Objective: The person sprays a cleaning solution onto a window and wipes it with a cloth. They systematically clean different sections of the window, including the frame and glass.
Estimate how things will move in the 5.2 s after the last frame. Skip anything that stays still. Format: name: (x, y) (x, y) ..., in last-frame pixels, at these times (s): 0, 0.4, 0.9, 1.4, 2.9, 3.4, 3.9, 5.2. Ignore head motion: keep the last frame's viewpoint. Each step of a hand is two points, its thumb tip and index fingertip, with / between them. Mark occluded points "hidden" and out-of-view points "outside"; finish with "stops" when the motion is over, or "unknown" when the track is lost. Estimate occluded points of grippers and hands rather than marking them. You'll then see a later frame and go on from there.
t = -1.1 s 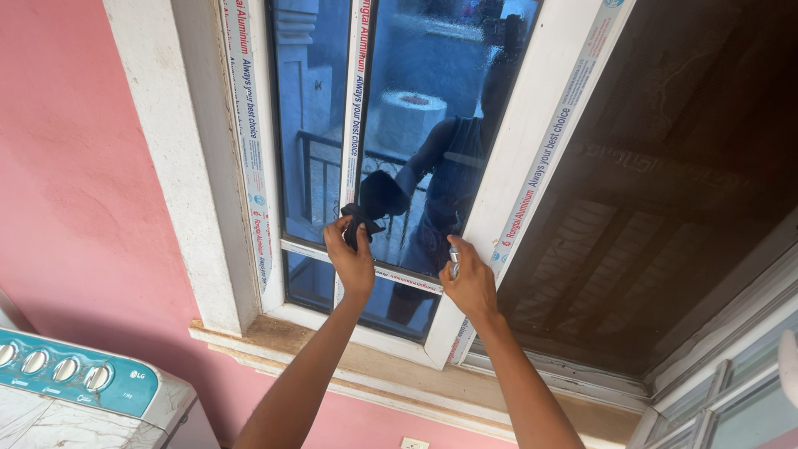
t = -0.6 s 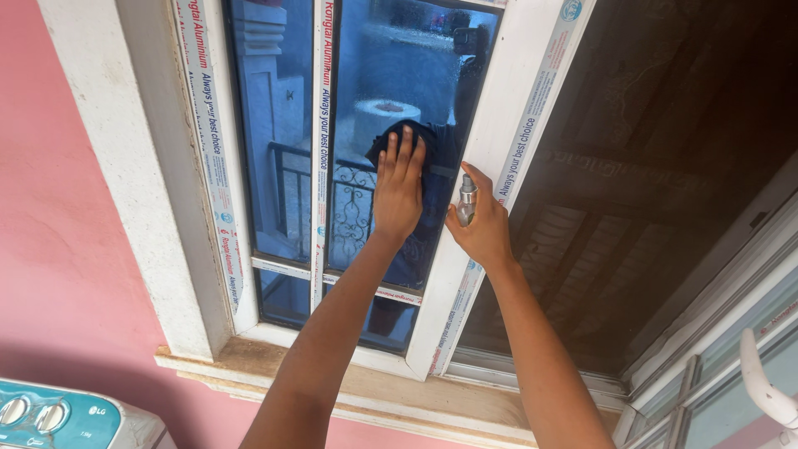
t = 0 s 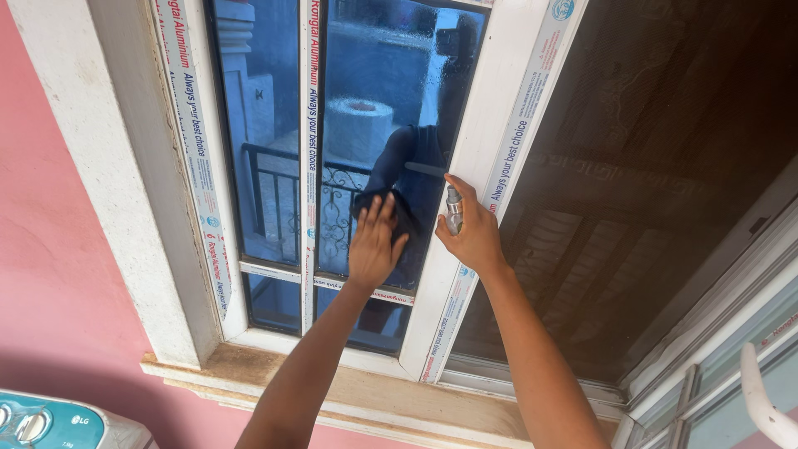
dark cleaning cloth: (380, 215) (403, 203) (401, 265) (372, 172) (371, 255) (349, 216) (329, 254) (388, 271)
small clear spray bottle: (454, 211) (455, 215) (463, 231) (440, 217) (435, 241) (424, 247) (422, 251) (430, 259)
left hand: (407, 235)/(395, 215) (425, 227)/(427, 192) (413, 287)/(425, 261) (399, 200)/(390, 163) (391, 279)/(388, 250) (370, 221)/(337, 195) (341, 269)/(330, 240) (406, 301)/(407, 271)
right hand: (440, 218)/(450, 173) (442, 223)/(450, 179) (457, 244)/(452, 204) (426, 223)/(417, 181) (418, 241)/(439, 211) (408, 249)/(418, 217) (406, 250)/(415, 221) (416, 263)/(424, 235)

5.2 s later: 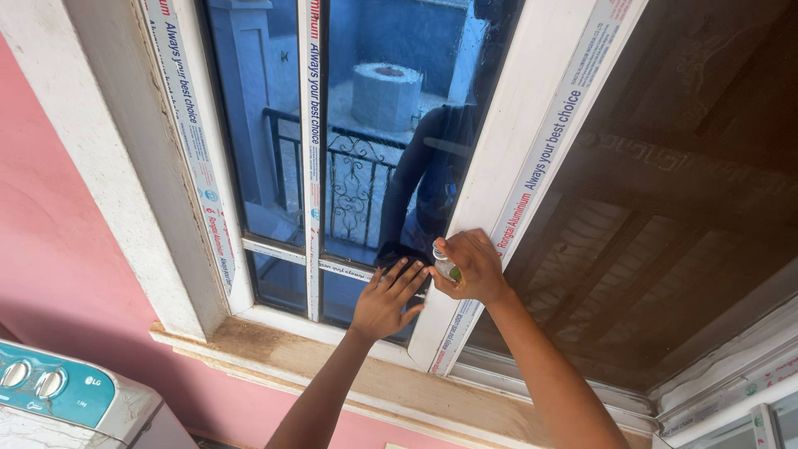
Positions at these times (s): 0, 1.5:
dark cleaning cloth: (401, 267) (408, 245)
left hand: (419, 302)/(422, 269) (407, 269)/(426, 247)

